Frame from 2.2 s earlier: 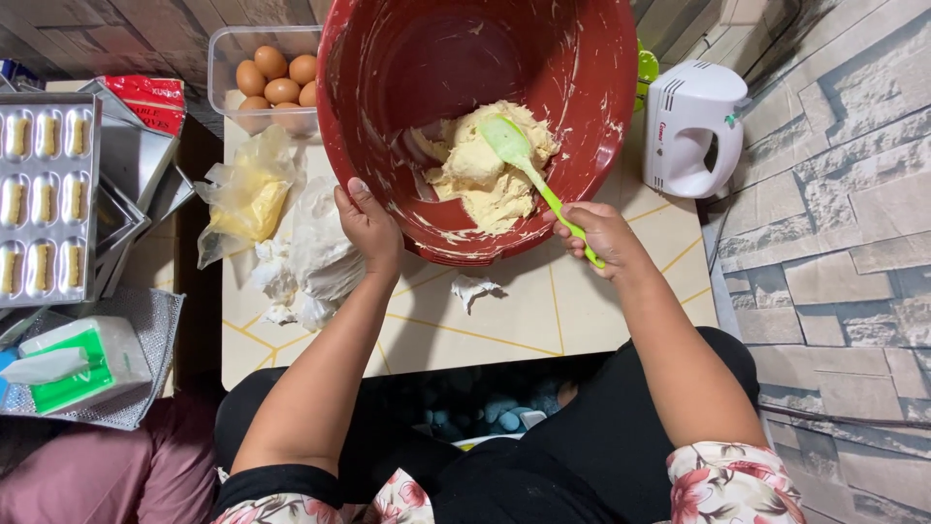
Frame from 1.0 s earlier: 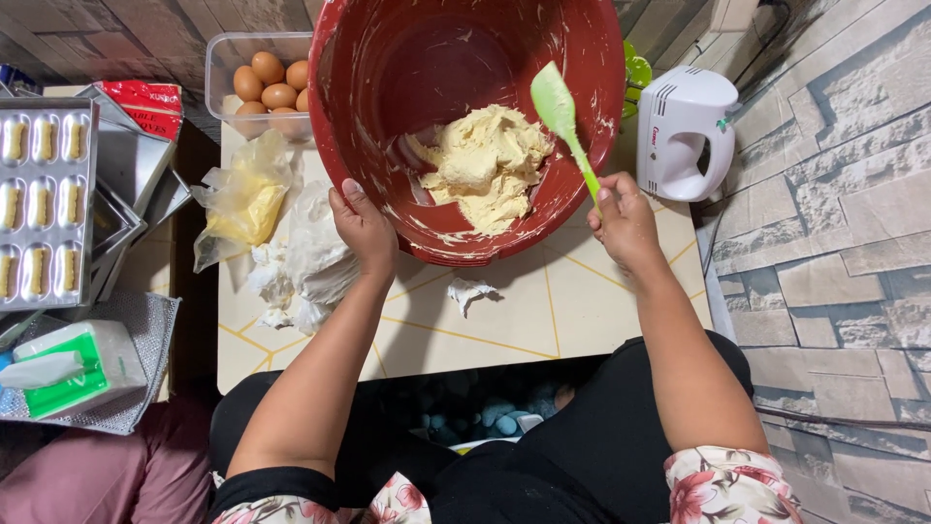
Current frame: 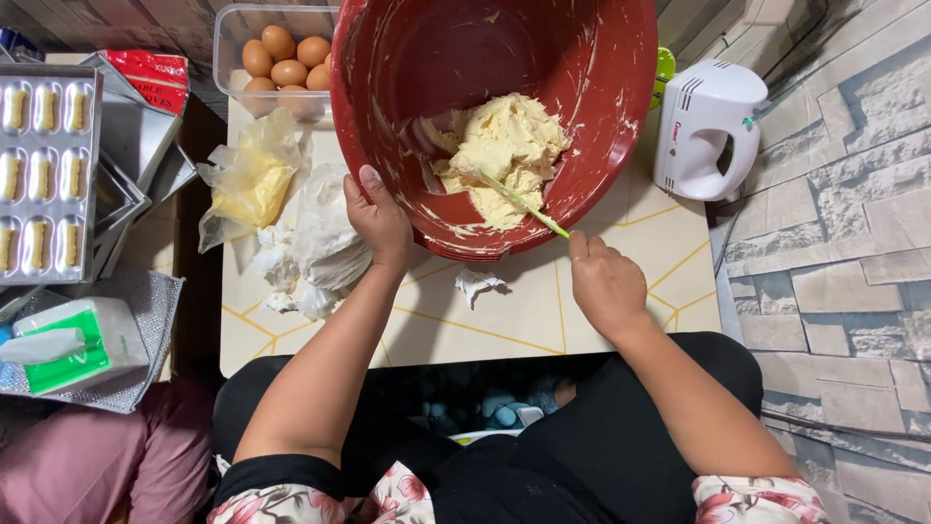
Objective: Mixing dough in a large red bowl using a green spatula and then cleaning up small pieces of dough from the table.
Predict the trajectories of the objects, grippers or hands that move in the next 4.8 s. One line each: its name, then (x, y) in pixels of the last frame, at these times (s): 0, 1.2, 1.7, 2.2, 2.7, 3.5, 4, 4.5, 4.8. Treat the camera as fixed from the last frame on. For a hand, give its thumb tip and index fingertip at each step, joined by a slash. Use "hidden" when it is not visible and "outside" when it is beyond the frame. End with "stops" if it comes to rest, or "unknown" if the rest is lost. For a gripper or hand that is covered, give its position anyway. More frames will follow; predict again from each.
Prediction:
large red mixing bowl: (493, 106) (497, 103) (508, 105) (521, 100) (519, 97) (478, 87) (492, 90) stops
green spatula: (529, 210) (512, 221) (511, 226) (453, 232) (459, 201) (540, 169) (562, 165) (600, 129) (582, 146)
left hand: (362, 168)/(378, 188) (358, 172)/(376, 191) (369, 173)/(385, 194) (375, 185)/(393, 199) (374, 179)/(391, 199) (351, 169)/(373, 187) (359, 171)/(381, 189) (364, 173)/(383, 192) (368, 174)/(386, 192)
right hand: (586, 257)/(580, 239) (552, 262)/(542, 272) (543, 277)/(531, 251) (479, 272)/(467, 255) (492, 240)/(479, 218) (563, 216)/(558, 200) (597, 212)/(586, 198) (627, 198)/(619, 186) (606, 209)/(604, 195)

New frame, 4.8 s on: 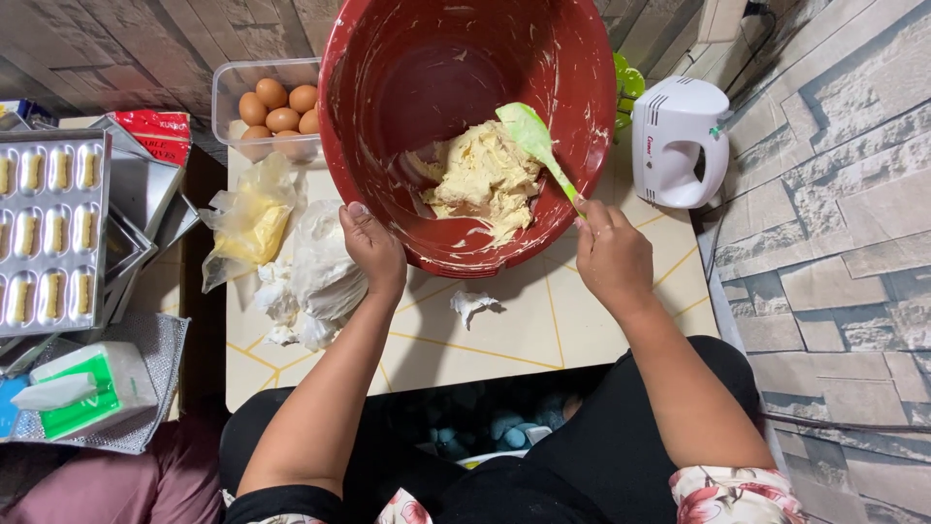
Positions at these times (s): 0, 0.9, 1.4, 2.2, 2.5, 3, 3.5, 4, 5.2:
large red mixing bowl: (467, 124) (477, 121) (478, 124) (481, 124) (490, 125) (489, 129) (476, 122) stops
green spatula: (553, 166) (570, 159) (500, 200) (497, 219) (494, 237) (457, 227) (503, 189) (558, 174) (583, 140)
pale yellow dough: (484, 176) (488, 178) (487, 177) (487, 178) (490, 179) (489, 181) (496, 178) (497, 178) (504, 176)
right hand: (581, 223)/(578, 210) (605, 225)/(599, 211) (545, 264)/(536, 229) (533, 279)/(519, 244) (525, 282)/(514, 257) (490, 258)/(478, 247) (534, 224)/(522, 210) (581, 220)/(583, 198) (595, 195)/(601, 166)

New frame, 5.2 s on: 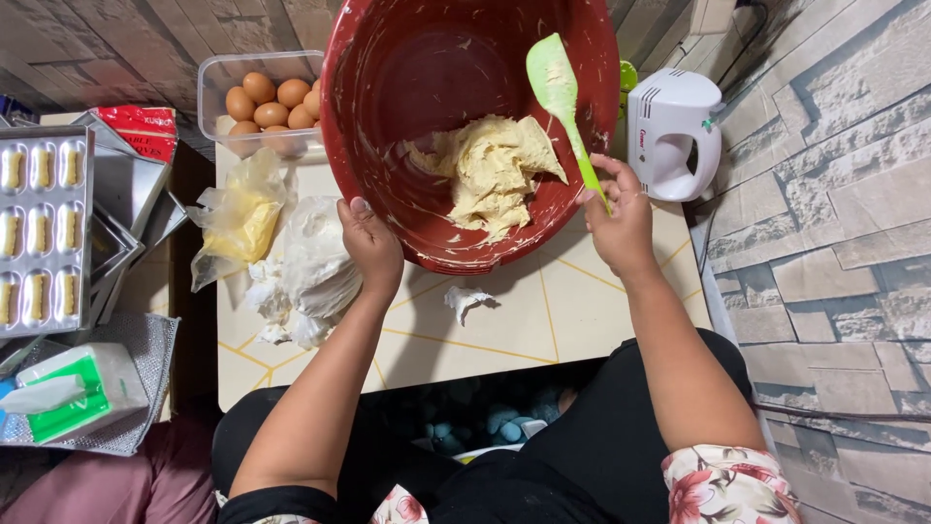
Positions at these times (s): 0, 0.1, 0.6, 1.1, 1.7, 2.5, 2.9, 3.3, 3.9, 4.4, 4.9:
large red mixing bowl: (470, 118) (477, 120) (478, 120) (473, 121) (461, 120) (479, 125) (478, 122) (474, 119) (466, 118) (477, 118) (489, 121)
green spatula: (575, 135) (559, 150) (497, 212) (486, 221) (460, 225) (448, 246) (571, 132) (545, 172) (553, 141) (538, 166) (490, 166)
left hand: (356, 204)/(369, 216) (358, 204)/(372, 217) (355, 202)/(370, 216) (353, 203)/(366, 216) (349, 202)/(361, 214) (364, 206)/(375, 218) (362, 205)/(372, 218) (358, 204)/(369, 217) (355, 203)/(366, 213) (363, 205)/(369, 212) (375, 210)/(381, 216)
right hand: (588, 190)/(593, 161) (580, 206)/(581, 174) (543, 265)/(536, 234) (527, 282)/(509, 243) (503, 261)/(487, 239) (486, 273)/(475, 261) (592, 207)/(590, 192) (570, 217)/(565, 208) (587, 204)/(583, 194) (569, 223)/(567, 212) (521, 236)/(515, 203)

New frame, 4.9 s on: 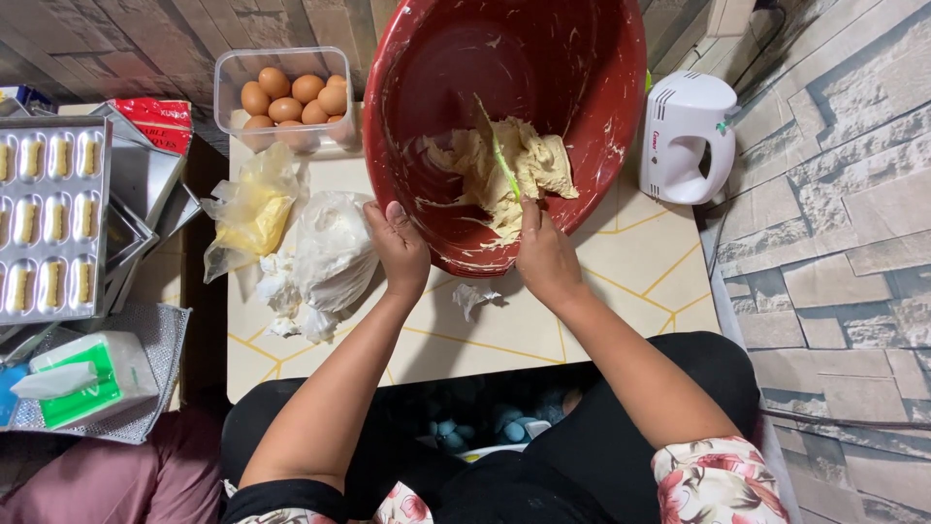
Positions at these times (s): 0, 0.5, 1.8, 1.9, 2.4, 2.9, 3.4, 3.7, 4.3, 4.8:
large red mixing bowl: (505, 118) (486, 120) (491, 116) (486, 116) (481, 114) (481, 110) (485, 113) (496, 116) (482, 115) (486, 116)
green spatula: (503, 163) (495, 207) (587, 137) (572, 154) (540, 184) (547, 168) (553, 145) (483, 224) (572, 160) (564, 185)
pale yellow dough: (514, 172) (509, 168) (511, 174) (512, 170) (506, 173) (502, 172) (505, 172) (506, 177) (495, 179) (492, 180)
left hand: (389, 204)/(394, 211) (383, 206)/(389, 213) (379, 199)/(386, 207) (375, 197)/(383, 206) (367, 193)/(377, 204) (365, 192)/(375, 203) (369, 193)/(378, 203) (374, 194)/(382, 203) (357, 187)/(367, 195) (354, 182)/(346, 164)
right hand: (532, 234)/(527, 201) (524, 265)/(517, 236) (608, 198)/(606, 182) (585, 214)/(586, 202) (560, 221)/(557, 209) (581, 215)/(580, 203) (568, 210)/(572, 202) (512, 276)/(506, 261) (599, 215)/(600, 204) (589, 221)/(601, 229)

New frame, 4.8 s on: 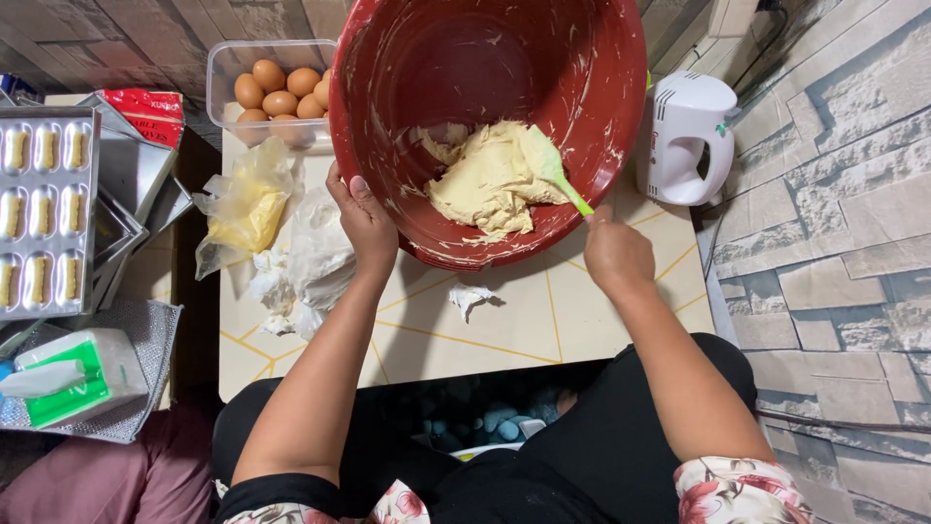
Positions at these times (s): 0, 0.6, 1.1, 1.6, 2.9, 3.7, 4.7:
green spatula: (564, 185) (493, 241) (509, 196) (559, 182) (556, 165) (526, 157) (478, 229)
left hand: (352, 180)/(344, 161) (355, 188)/(345, 167) (350, 187)/(341, 167) (357, 187)/(349, 168) (355, 181)/(349, 176) (341, 174)/(346, 179) (347, 179)/(325, 159)
right hand: (589, 222)/(600, 230) (518, 275)/(529, 279) (528, 226)/(528, 244) (572, 202)/(568, 215) (595, 213)/(595, 198) (568, 217)/(561, 192) (509, 258)/(499, 253)

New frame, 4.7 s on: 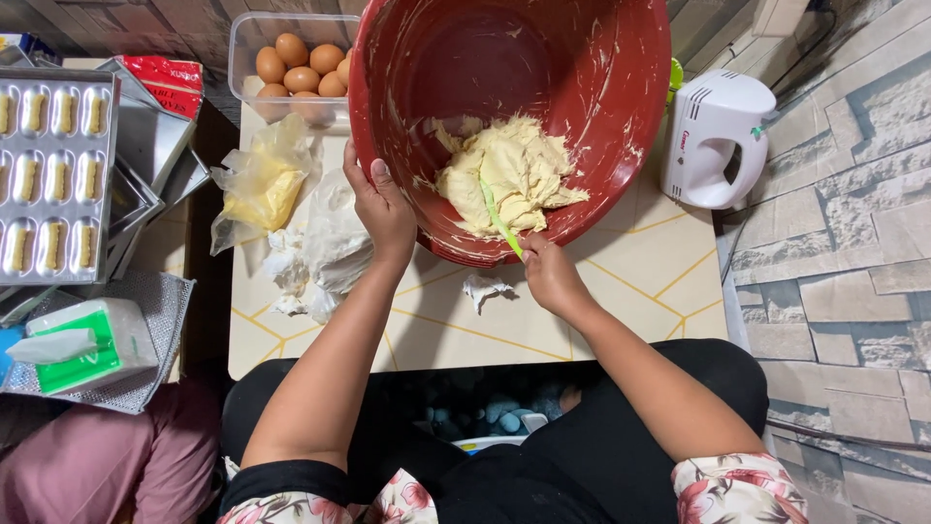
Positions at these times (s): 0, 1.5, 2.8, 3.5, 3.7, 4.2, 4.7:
green spatula: (498, 221) (567, 170) (547, 197) (515, 247) (484, 253) (564, 197) (569, 192)
right hand: (528, 253)/(517, 247) (593, 210)/(587, 195) (615, 252)/(612, 239) (539, 280)/(545, 298) (502, 279)/(501, 292) (579, 215)/(582, 229) (581, 214)/(575, 216)

